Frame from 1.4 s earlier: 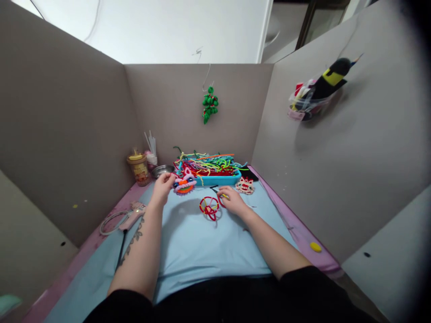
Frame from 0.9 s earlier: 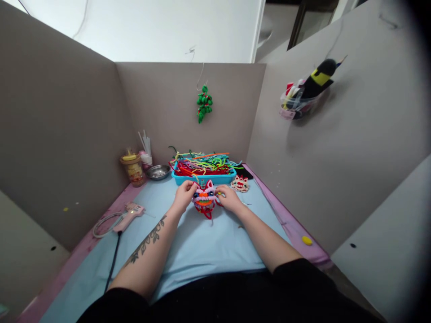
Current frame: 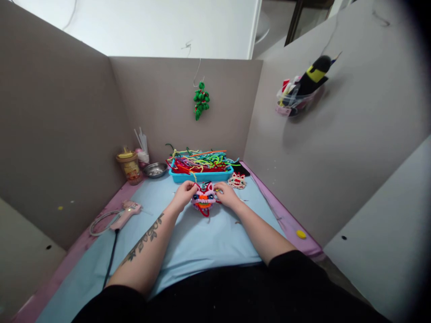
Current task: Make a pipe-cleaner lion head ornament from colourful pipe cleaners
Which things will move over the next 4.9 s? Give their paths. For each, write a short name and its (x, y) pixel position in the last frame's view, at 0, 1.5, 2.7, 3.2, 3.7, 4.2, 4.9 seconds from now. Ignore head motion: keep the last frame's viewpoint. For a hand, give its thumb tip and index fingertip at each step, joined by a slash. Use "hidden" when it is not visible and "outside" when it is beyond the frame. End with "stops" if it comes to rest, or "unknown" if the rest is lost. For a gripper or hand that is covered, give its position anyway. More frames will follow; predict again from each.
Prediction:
pink, purple and orange pipe-cleaner lion head: (205, 196) (173, 189) stops
red and yellow looped pipe-cleaner frame: (205, 211) (209, 194) (202, 190) (209, 186) (205, 188) (204, 190) (203, 192)
left hand: (198, 186)/(196, 188) (198, 201)/(202, 183) (199, 185)/(198, 183) (207, 189)/(201, 181) (206, 189)/(200, 183) (207, 190)/(200, 184) (206, 193)/(200, 184)
right hand: (219, 193)/(212, 191) (212, 190)/(210, 192) (204, 194)/(204, 194) (210, 188)/(209, 188) (210, 189)/(212, 190) (208, 193)/(210, 189) (206, 195)/(208, 196)

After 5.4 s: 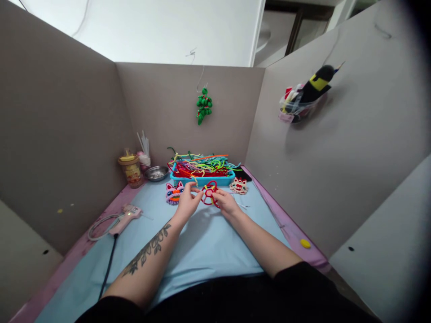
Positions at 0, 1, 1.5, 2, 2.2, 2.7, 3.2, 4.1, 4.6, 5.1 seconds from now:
right hand: (211, 193)/(214, 198) (209, 197)/(212, 199) (210, 196)/(211, 193) (209, 196)/(209, 200) (213, 192)/(213, 197) (219, 192)/(217, 188) (219, 191)/(218, 191) (213, 197)/(215, 196) (214, 198)/(214, 197) (210, 200)/(209, 199)

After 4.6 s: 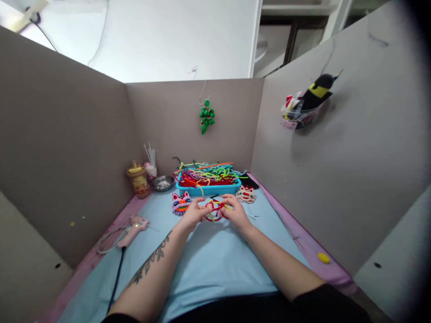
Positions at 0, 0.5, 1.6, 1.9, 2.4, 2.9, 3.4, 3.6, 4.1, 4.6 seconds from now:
red and yellow looped pipe-cleaner frame: (215, 211) (214, 208) (211, 203) (214, 205) (215, 204) (210, 205) (213, 209) stops
right hand: (221, 208)/(221, 207) (217, 210)/(216, 209) (217, 210)/(211, 209) (218, 210)/(214, 210) (214, 217)/(208, 217) (222, 211)/(217, 202) (219, 207)/(216, 207) stops

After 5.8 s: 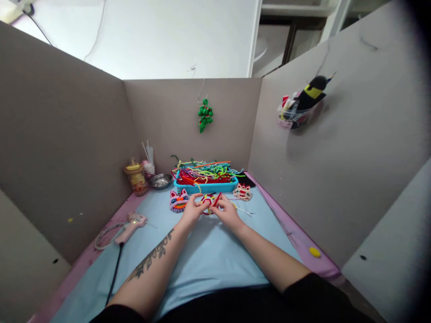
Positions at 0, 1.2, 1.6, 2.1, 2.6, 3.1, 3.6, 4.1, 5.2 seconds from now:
left hand: (211, 202)/(204, 195) (210, 199)/(203, 191) (211, 202)/(203, 192) (215, 204)/(200, 188) (210, 199)/(199, 191) (211, 201)/(204, 191) (212, 201)/(211, 198) stops
right hand: (211, 207)/(211, 208) (216, 199)/(216, 203) (215, 201)/(214, 204) (216, 199)/(217, 203) (222, 197)/(222, 195) (224, 203)/(219, 201) (226, 200)/(222, 198) (223, 201)/(220, 202) (215, 207)/(215, 205)

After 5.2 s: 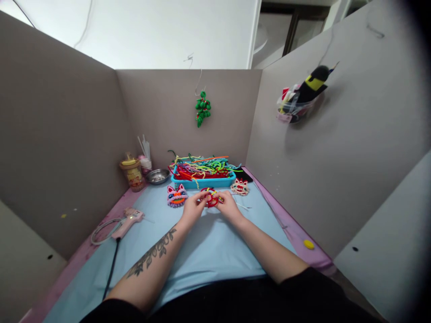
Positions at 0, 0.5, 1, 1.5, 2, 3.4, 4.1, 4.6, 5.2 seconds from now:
left hand: (209, 198)/(210, 193) (211, 199)/(211, 193) (208, 194)/(201, 187) (206, 194)/(200, 187) (205, 192)/(200, 189) (210, 196)/(204, 190) (211, 198)/(205, 191) (203, 191)/(197, 189) (203, 193)/(196, 190)

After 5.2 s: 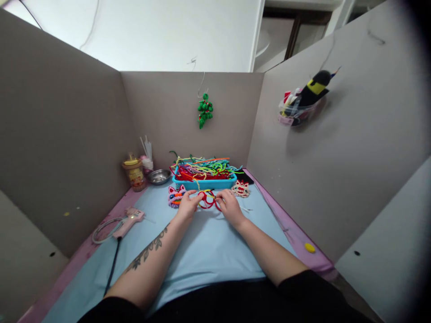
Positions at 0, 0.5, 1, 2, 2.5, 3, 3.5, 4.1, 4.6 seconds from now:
left hand: (204, 193)/(198, 191) (204, 193)/(198, 191) (212, 197)/(204, 191) (211, 199)/(204, 192) (209, 196)/(200, 192) (213, 200)/(203, 192) (211, 199)/(203, 192) (211, 200)/(201, 187) (207, 195)/(200, 186)
right hand: (218, 198)/(216, 200) (221, 193)/(226, 182) (213, 199)/(213, 200) (215, 198)/(215, 201) (215, 198)/(217, 198) (214, 197)/(218, 199) (213, 199)/(214, 200) (212, 201)/(214, 203) (218, 194)/(217, 196)

